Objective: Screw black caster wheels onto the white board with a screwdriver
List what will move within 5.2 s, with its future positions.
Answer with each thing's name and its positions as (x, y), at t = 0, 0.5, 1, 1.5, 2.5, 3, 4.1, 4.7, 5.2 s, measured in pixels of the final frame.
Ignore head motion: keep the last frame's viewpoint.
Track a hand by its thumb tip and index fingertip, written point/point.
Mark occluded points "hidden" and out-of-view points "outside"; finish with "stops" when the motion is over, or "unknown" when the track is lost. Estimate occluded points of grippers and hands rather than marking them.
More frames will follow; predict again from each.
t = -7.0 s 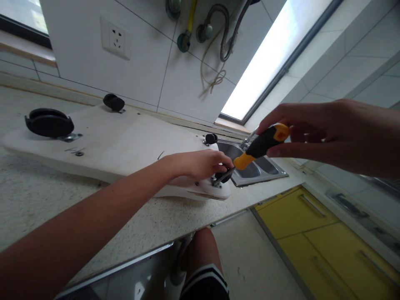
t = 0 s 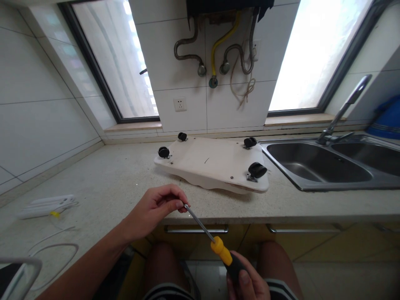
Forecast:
yellow and black screwdriver: hidden hidden (305, 234) (335, 172) (256, 133) (256, 138) (254, 140) (248, 142) (249, 140)
small silver screw: (186, 206) (220, 182) (243, 166) (261, 154) (236, 163) (237, 168) (236, 168) stops
left hand: (186, 201)/(187, 204) (190, 203)/(195, 187) (258, 171)/(259, 162) (268, 182)/(276, 177) (278, 201)/(279, 186) (281, 203)/(281, 186) (280, 201)/(281, 186) stops

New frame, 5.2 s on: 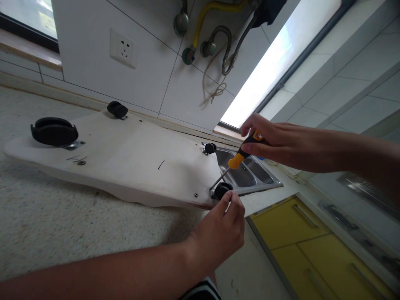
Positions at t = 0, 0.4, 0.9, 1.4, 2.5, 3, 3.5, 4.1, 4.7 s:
yellow and black screwdriver: (239, 157) (240, 159) (244, 165) (241, 163) stops
right hand: (240, 150)/(241, 139) (241, 152)/(244, 145) (239, 159)/(242, 144) (230, 151)/(248, 147) (236, 163)/(245, 150) (240, 158)/(255, 153) (239, 166)/(250, 155) (246, 165)/(246, 154) (242, 164)/(242, 155)

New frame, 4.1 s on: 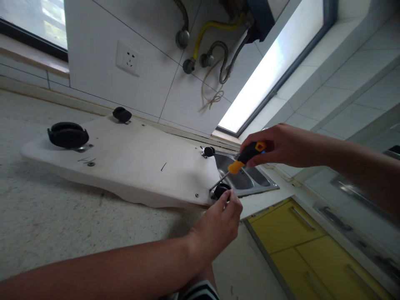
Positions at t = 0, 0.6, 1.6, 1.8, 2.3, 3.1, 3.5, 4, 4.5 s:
yellow and black screwdriver: (239, 163) (237, 164) (254, 150) (256, 148) (229, 187) (234, 192) (243, 203) (238, 206) (288, 206)
white board with black caster wheels: (144, 164) (144, 164) (144, 164) (144, 164) (155, 161) (156, 181) (148, 180) (148, 185) (150, 203)
left hand: (235, 215)/(237, 201) (234, 216)/(237, 201) (236, 215)/(236, 202) (231, 204)/(237, 192) (223, 200)/(231, 189) (178, 257)/(202, 242) (105, 277)/(124, 235) unknown

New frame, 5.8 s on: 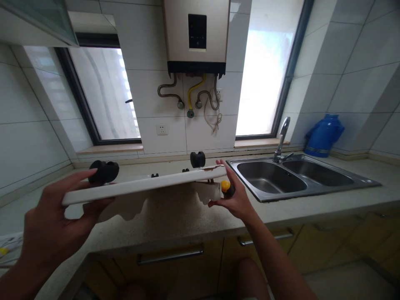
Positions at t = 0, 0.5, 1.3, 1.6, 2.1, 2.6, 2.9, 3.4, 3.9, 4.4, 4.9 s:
yellow and black screwdriver: (227, 189) (199, 215) (172, 239) (209, 200) (166, 175) (157, 176) (150, 177) (150, 176) (140, 179) (146, 177) (144, 178)
white board with black caster wheels: (153, 185) (144, 199) (128, 207) (126, 210) (123, 208) stops
right hand: (207, 205)/(219, 163) (185, 221)/(187, 191) (164, 238)/(159, 219) (205, 184)/(202, 189) (152, 160)/(170, 161) (151, 159)/(158, 151) (144, 165)/(150, 158) (144, 162)/(142, 147) (134, 167)/(135, 154) (143, 159)/(139, 146) (140, 153)/(133, 149)

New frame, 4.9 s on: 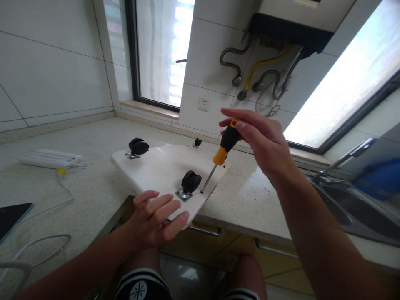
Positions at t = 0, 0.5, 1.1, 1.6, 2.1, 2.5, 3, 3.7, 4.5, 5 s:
yellow and black screwdriver: (222, 152) (226, 152) (225, 154) (220, 150) (222, 150) (220, 152) (224, 152) (236, 159) (230, 252) (211, 223)
white board with black caster wheels: (172, 172) (171, 172) (171, 172) (170, 172) (171, 173) (171, 172) (171, 173) (171, 172) (185, 174) (182, 174)
left hand: (186, 215)/(182, 218) (185, 214)/(182, 218) (185, 213)/(182, 217) (187, 215)/(182, 217) (188, 215)/(182, 217) (188, 214)/(182, 217) (188, 213)/(183, 217) (188, 213)/(184, 216) (183, 206)/(192, 205) unknown
right hand: (231, 122)/(219, 115) (230, 127)/(226, 119) (224, 122)/(222, 122) (222, 120)/(218, 128) (220, 135)/(219, 133) (215, 138)/(214, 134) (214, 144)/(214, 130) (232, 149)/(240, 149) (225, 238)/(208, 231) (215, 214)/(200, 217)

